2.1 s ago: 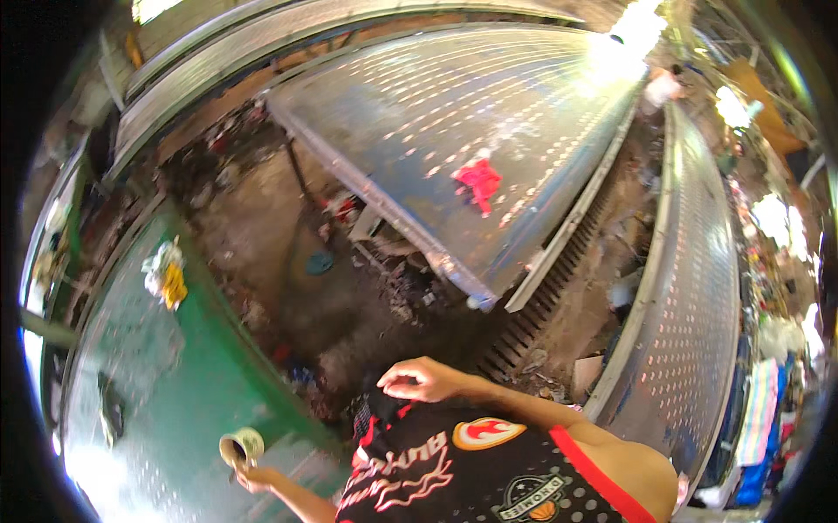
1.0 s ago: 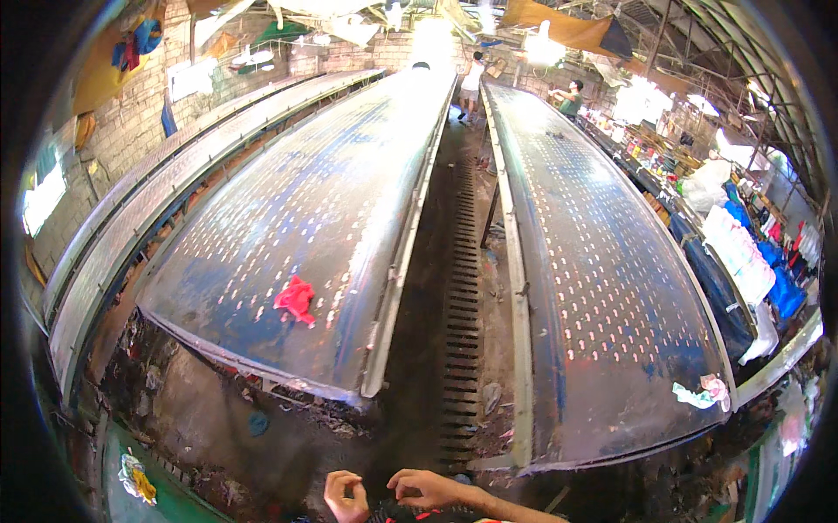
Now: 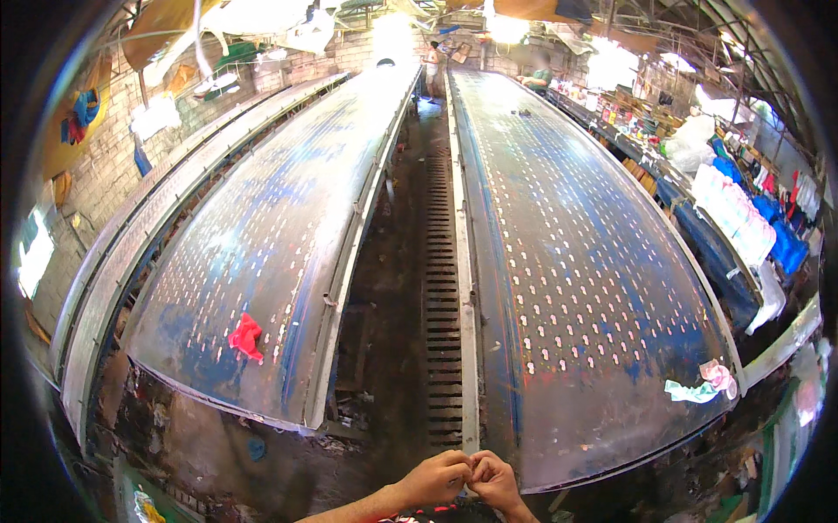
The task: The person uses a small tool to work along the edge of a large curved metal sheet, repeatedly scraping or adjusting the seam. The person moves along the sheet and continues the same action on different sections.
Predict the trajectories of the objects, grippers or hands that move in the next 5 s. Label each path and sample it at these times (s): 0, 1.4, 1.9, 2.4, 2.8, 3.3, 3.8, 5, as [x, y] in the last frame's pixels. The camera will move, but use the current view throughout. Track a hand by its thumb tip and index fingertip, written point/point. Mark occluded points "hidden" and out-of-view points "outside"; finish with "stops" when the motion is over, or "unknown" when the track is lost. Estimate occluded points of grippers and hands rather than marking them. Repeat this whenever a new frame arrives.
left hand: [465, 482]/[466, 478] [492, 502]/[497, 494] [574, 513]/[575, 506] [579, 497]/[583, 486] [567, 470]/[566, 460] [558, 481]/[557, 474] [644, 493]/[641, 489] [715, 437]/[715, 432]
right hand: [461, 483]/[473, 480] [500, 493]/[507, 491] [571, 502]/[580, 500] [573, 492]/[584, 490] [564, 464]/[575, 461] [558, 479]/[566, 472] [641, 489]/[651, 482] [702, 443]/[710, 441]

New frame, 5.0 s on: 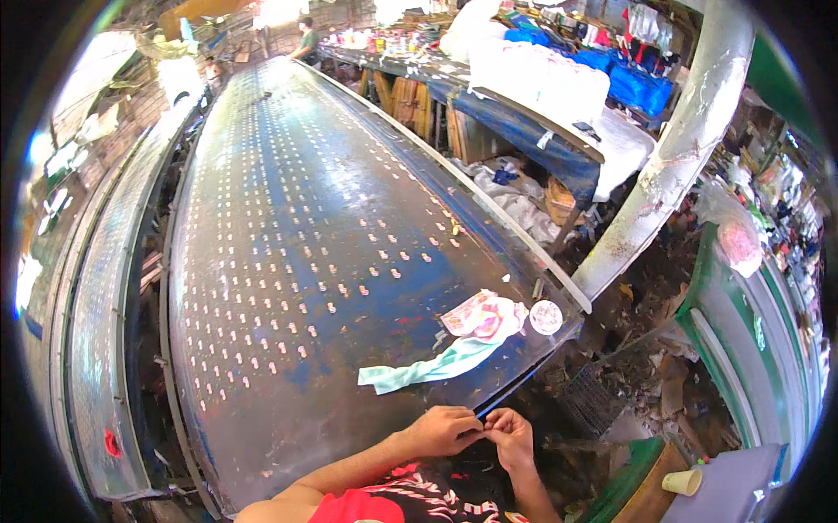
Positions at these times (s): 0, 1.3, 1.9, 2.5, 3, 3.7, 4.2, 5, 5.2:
left hand: [481, 438]/[479, 431] [746, 364]/[747, 369] [732, 282]/[729, 294] [646, 216]/[637, 225] [586, 205]/[579, 214] [503, 165]/[499, 166] [463, 204]/[454, 206] [445, 140]/[431, 142] [439, 138]/[424, 138]
right hand: [484, 433]/[496, 430] [658, 280]/[651, 289] [632, 220]/[628, 227] [588, 224]/[585, 230] [596, 184]/[588, 184] [545, 160]/[539, 158] [503, 150]/[500, 152] [462, 127]/[460, 130] [461, 123]/[460, 126]

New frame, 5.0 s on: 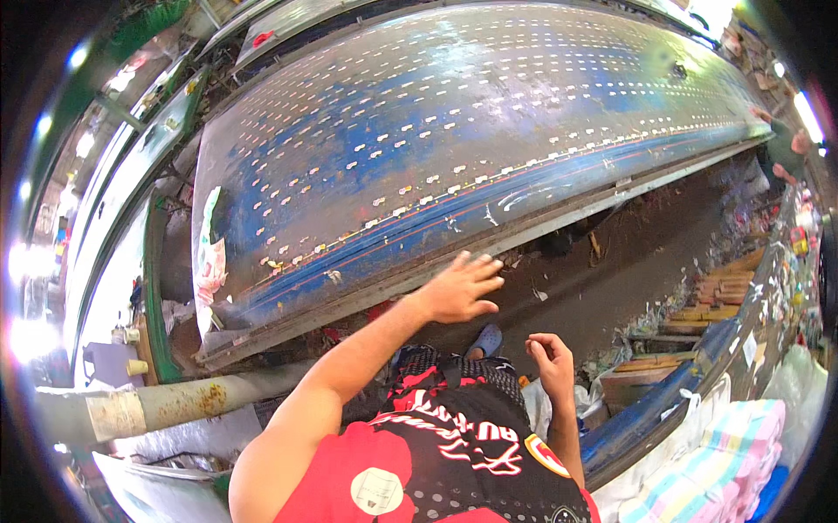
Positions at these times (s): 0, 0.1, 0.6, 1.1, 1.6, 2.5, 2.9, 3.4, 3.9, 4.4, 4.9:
left hand: [477, 292]/[484, 265] [493, 283]/[497, 254] [351, 245]/[344, 244] [284, 219]/[274, 226] [624, 349]/[646, 339] [692, 361]/[685, 354] [772, 350]/[772, 353] [803, 298]/[806, 298] [793, 197]/[793, 202] [766, 175]/[765, 174] [726, 107]/[723, 107]
right hand: [531, 341]/[528, 337] [546, 341]/[542, 339] [548, 327]/[546, 322] [549, 330]/[546, 327] [605, 344]/[595, 343] [711, 370]/[706, 367] [739, 351]/[739, 349] [776, 325]/[778, 321] [776, 249]/[775, 247] [768, 207]/[765, 206] [780, 179]/[779, 182]

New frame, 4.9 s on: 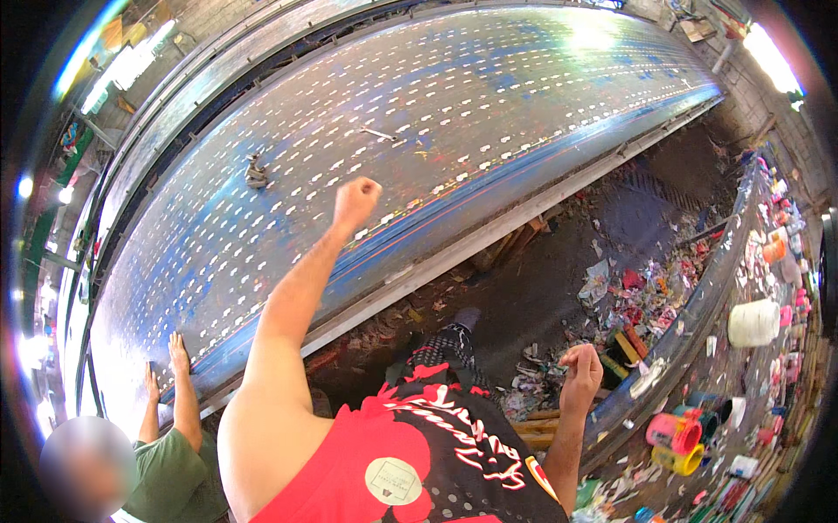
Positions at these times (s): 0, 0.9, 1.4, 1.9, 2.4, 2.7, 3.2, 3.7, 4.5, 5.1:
small silver wrench: [380, 135] [393, 143] [632, 161] [633, 155] [632, 153] [630, 153] [632, 150] [634, 152] [607, 179] hidden
left hand: [377, 186]/[374, 186] [383, 149]/[381, 157] [627, 179]/[624, 178] [618, 173]/[612, 164] [614, 168]/[611, 162] [615, 169]/[613, 165] [619, 170]/[615, 166] [615, 177]/[612, 170] [614, 165]/[616, 157] [609, 168]/[616, 161]
right hand: [589, 347]/[572, 361] [604, 198]/[600, 205] [634, 183]/[626, 180] [631, 170]/[624, 166] [626, 166]/[620, 162] [627, 165]/[622, 163] [633, 160]/[629, 158] [634, 169]/[632, 168] [605, 210]/[599, 209] [596, 218]/[596, 215]

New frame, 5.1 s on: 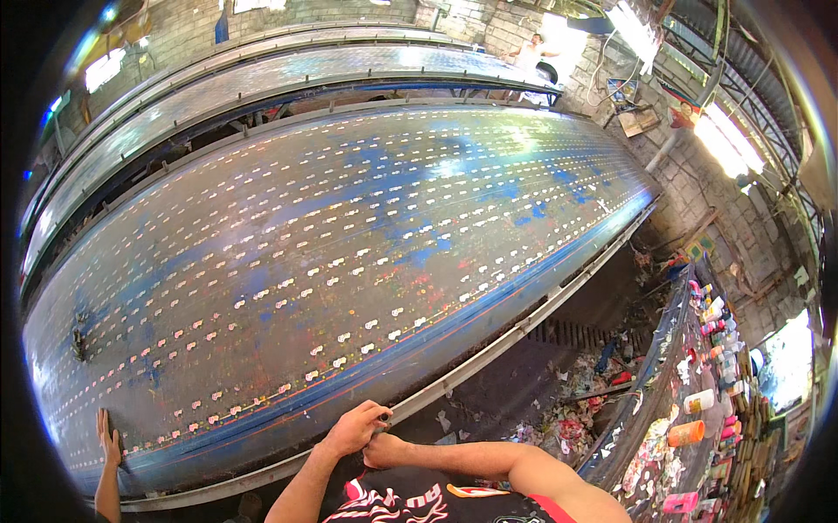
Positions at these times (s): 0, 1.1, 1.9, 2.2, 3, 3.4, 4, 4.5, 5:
small silver wrench: hidden [399, 442] [415, 410] [410, 417] [452, 415] [443, 399] [499, 371] [524, 330] [522, 331]
dark metal tube clamp: [384, 417] [392, 409] [392, 407] [393, 408] [392, 411] [356, 352] [352, 363] stops
left hand: [375, 424]/[389, 414] [393, 419]/[398, 407] [392, 415]/[397, 403] [391, 415]/[396, 404] [391, 414]/[396, 409] [355, 359]/[356, 345] [398, 401]/[398, 395] [515, 346]/[511, 337] [515, 341]/[512, 336]
right hand: [373, 460]/[377, 453] [414, 443]/[412, 442] [430, 402]/[432, 398] [417, 415]/[420, 412] [460, 402]/[457, 399] [455, 388]/[448, 385] [528, 360]/[523, 357] [542, 315]/[537, 317] [532, 317]/[527, 319]

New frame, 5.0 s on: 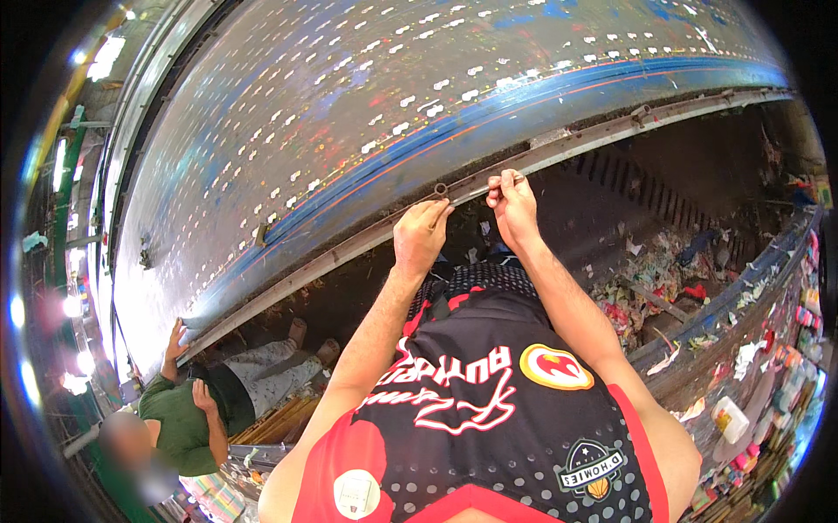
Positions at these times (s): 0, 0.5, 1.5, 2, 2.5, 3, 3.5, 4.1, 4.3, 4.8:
small silver wrench: [475, 194] [471, 192] [428, 228] [477, 217] [521, 208] [630, 157] [646, 129] stops
dark metal tube clamp: [441, 191] [441, 191] [441, 191] [434, 190] [408, 127] [397, 126] stops
left hand: [449, 209]/[445, 202] [451, 206]/[445, 203] [422, 199]/[418, 176] [433, 196]/[447, 179] [411, 136]/[418, 117] [460, 111]/[457, 109] [619, 145]/[614, 137] [631, 138]/[626, 130] stops
right hand: [508, 171]/[501, 173] [503, 167]/[497, 170] [430, 231]/[422, 226] [415, 239]/[407, 231] [546, 185]/[537, 190] [666, 158]/[656, 156] [665, 122]/[658, 123] stops

